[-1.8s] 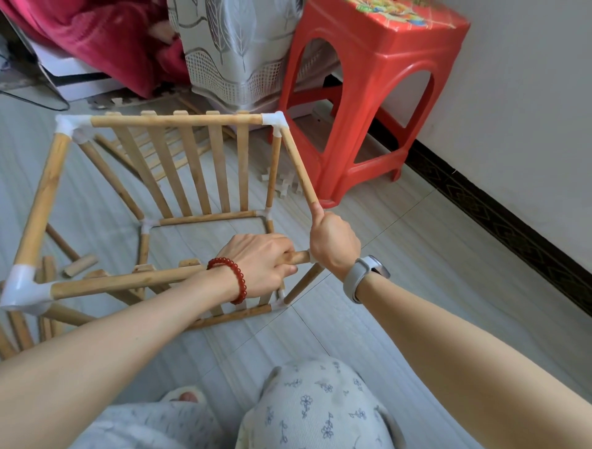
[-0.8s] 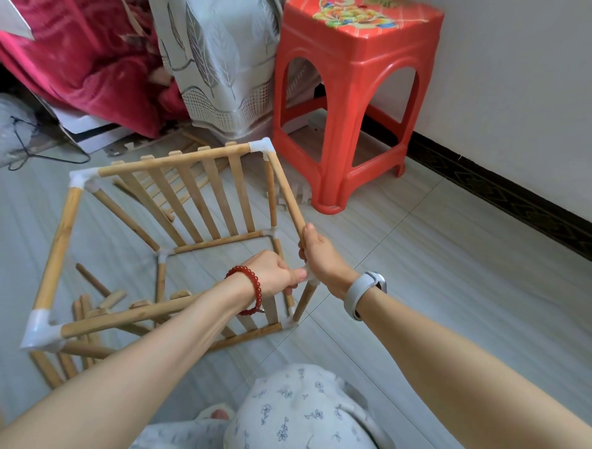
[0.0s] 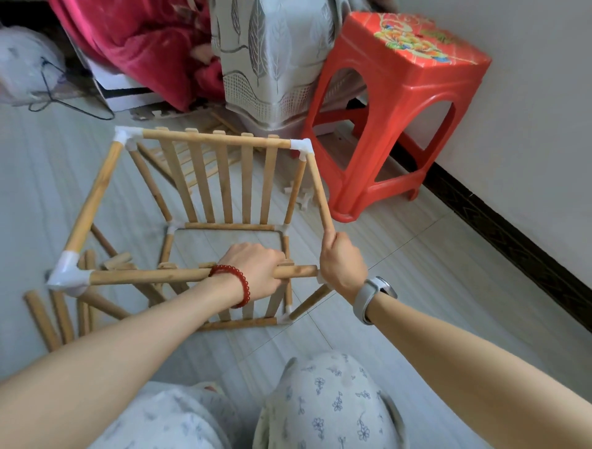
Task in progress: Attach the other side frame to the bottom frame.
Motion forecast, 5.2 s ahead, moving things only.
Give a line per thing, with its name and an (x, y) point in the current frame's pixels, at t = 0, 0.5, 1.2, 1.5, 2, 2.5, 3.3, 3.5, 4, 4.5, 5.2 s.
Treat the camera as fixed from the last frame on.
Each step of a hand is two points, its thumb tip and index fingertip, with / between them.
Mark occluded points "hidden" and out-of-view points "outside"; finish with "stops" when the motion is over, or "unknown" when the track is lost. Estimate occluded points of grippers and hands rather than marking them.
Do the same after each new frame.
bamboo shoe rack frame: (204, 227) (184, 228) (192, 233) (189, 224) (189, 233) (211, 216) (234, 209) (235, 210) (268, 202) (297, 210) (297, 216)
left hand: (287, 268)/(277, 272) (276, 274)/(261, 279) (267, 268)/(262, 272) (270, 257)/(264, 259) (269, 263)/(260, 265) (273, 194)/(257, 203) (200, 293)/(186, 220) (215, 277)/(201, 252) (331, 265)/(294, 256) (334, 248)/(319, 250) (350, 254)/(318, 248)
right hand: (332, 239)/(329, 250) (319, 229)/(315, 246) (317, 229)/(308, 244) (312, 229)/(303, 250) (315, 230)/(304, 247) (330, 159)/(303, 176) (218, 259)/(217, 246) (268, 252)/(258, 237) (313, 283)/(301, 270) (315, 270)/(316, 271) (314, 271)/(317, 274)

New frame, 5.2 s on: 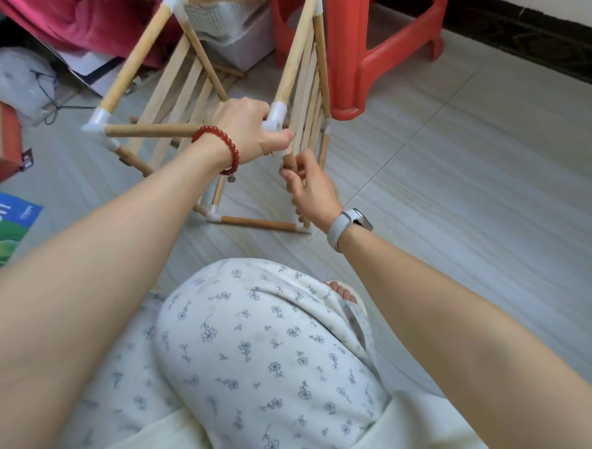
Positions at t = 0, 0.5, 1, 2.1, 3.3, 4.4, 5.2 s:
bamboo shoe rack frame: (231, 106) (228, 110) (230, 116) (236, 118) (211, 117) (226, 135) (243, 112)
left hand: (298, 127)/(271, 137) (301, 123)/(274, 133) (296, 125)/(272, 134) (310, 147)/(279, 139) (194, 130)/(189, 114) (150, 125)/(120, 112) outside
right hand: (284, 168)/(292, 171) (288, 169)/(297, 173) (289, 169)/(296, 173) (286, 172)/(297, 176) (275, 129)/(302, 90) (281, 73)/(284, 77) outside

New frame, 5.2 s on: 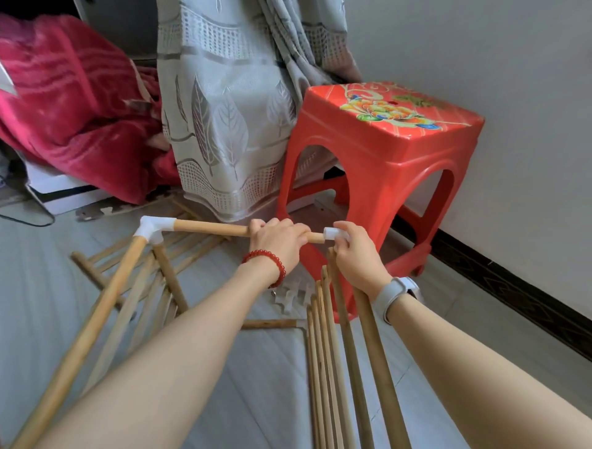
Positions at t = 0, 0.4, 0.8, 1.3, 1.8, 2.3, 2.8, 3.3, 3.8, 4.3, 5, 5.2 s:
bamboo shoe rack frame: (236, 338) (239, 338) (243, 339) (231, 345) (232, 358) (173, 343) (151, 340) (166, 395) (211, 403) (227, 420) (157, 421) (161, 417)
left hand: (303, 228)/(310, 226) (304, 222)/(312, 226) (299, 221)/(307, 213) (158, 234)/(166, 219) (147, 245)/(142, 236) outside outside/(47, 400) outside outside/(230, 421) outside outside/(333, 441) outside/(338, 438)
right hand: (340, 234)/(334, 221) (333, 242)/(325, 232) (336, 241)/(336, 222) (320, 240)/(314, 228) (325, 249)/(328, 255) (288, 182)/(292, 176) (124, 284)/(80, 219) outside outside/(334, 411) outside outside outside

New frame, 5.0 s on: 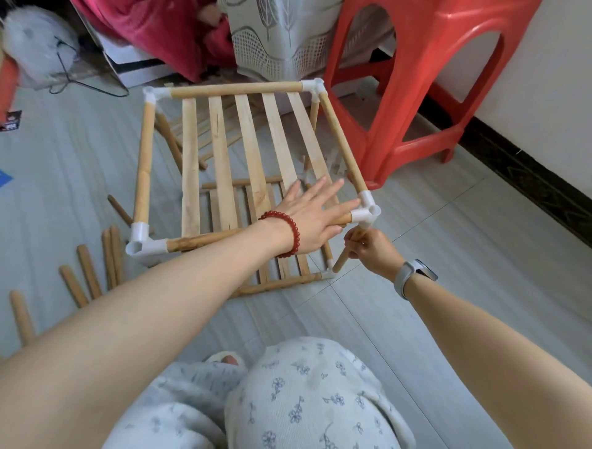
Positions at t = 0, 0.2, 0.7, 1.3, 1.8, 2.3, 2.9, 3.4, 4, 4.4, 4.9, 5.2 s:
bamboo shoe rack frame: (250, 185) (252, 184) (217, 202) (228, 191) (227, 200) (230, 196) (243, 190) (261, 186) (251, 184) (266, 180) (240, 179) (231, 180)
left hand: (339, 224)/(359, 196) (319, 222)/(362, 196) (267, 225)/(327, 190) (290, 216)/(344, 181) (294, 221)/(343, 182) (321, 211)/(339, 176) (346, 197)/(347, 186) (352, 196)/(357, 185) (354, 200)/(354, 191) (350, 166)/(339, 150) (312, 182)/(303, 157) (307, 183)/(297, 155)
right hand: (348, 242)/(345, 245) (352, 244)/(348, 247) (326, 235)/(322, 239) (335, 231)/(330, 233) (340, 228)/(332, 229) (344, 244)/(335, 228) (334, 262)/(327, 248) (318, 252)/(324, 251) (324, 249)/(325, 251) (348, 222)/(337, 216) (328, 167)/(331, 176) (331, 167)/(332, 182)

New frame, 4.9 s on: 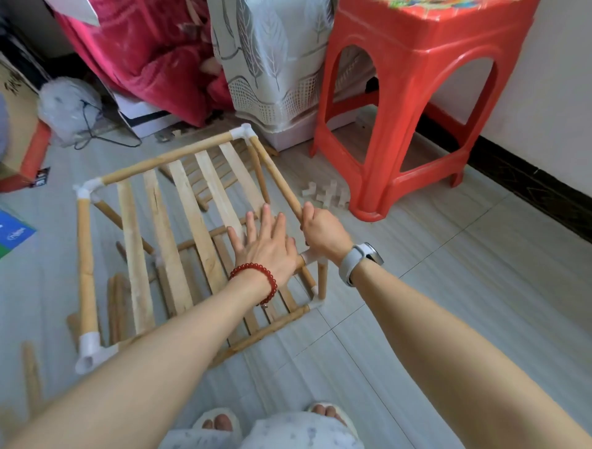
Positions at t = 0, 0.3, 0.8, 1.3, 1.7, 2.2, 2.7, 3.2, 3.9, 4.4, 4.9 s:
bamboo shoe rack frame: (199, 245) (193, 244) (160, 267) (124, 275) (135, 280) (116, 285) (127, 280) (153, 258) (206, 231) stops
wooden rod: (68, 351) (68, 351) (68, 351) (68, 351) (68, 351) (68, 351) (68, 351) (68, 351) (68, 351) (68, 351) (58, 384)
wooden rod: (78, 337) (78, 337) (78, 337) (78, 337) (78, 337) (78, 337) (78, 337) (78, 337) (78, 337) (78, 337) (54, 375)
left hand: (288, 233)/(279, 206) (284, 233)/(274, 204) (147, 283)/(158, 263) (126, 293)/(130, 264) (142, 296)/(146, 272) (93, 297)/(104, 251) (139, 301)/(158, 271) (207, 295)/(224, 264) (11, 317)/(24, 297) (36, 408)/outside (47, 416)/(42, 424)
right hand: (305, 214)/(308, 225) (310, 213)/(311, 229) (235, 234)/(238, 227) (186, 261)/(194, 233) (199, 272)/(197, 247) (125, 332)/(143, 284) (186, 336)/(182, 295) (275, 276)/(267, 260) (49, 284)/(40, 275) (76, 366)/(70, 344) (97, 383)/(99, 374)

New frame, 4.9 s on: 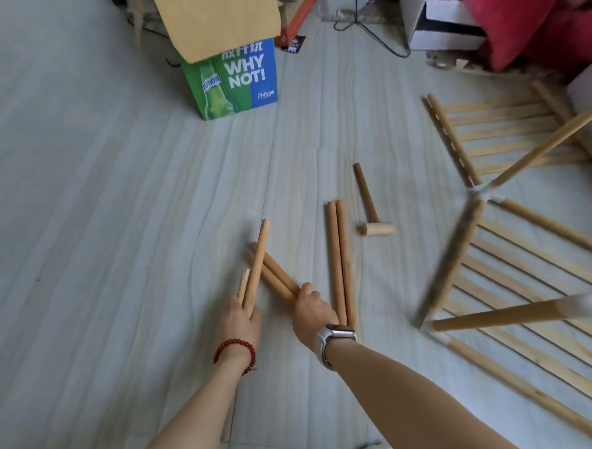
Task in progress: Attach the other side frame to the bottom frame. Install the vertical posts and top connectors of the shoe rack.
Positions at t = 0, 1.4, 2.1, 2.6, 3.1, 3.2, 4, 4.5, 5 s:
wooden rod: (236, 338) outside hidden hidden hidden hidden hidden hidden hidden
wooden rod: (256, 268) outside outside stops
wooden rod: (276, 282) outside hidden hidden hidden hidden outside outside outside
left hand: (251, 303)/(243, 307) outside outside outside outside outside outside outside outside
right hand: (304, 306)/(304, 295) outside unknown

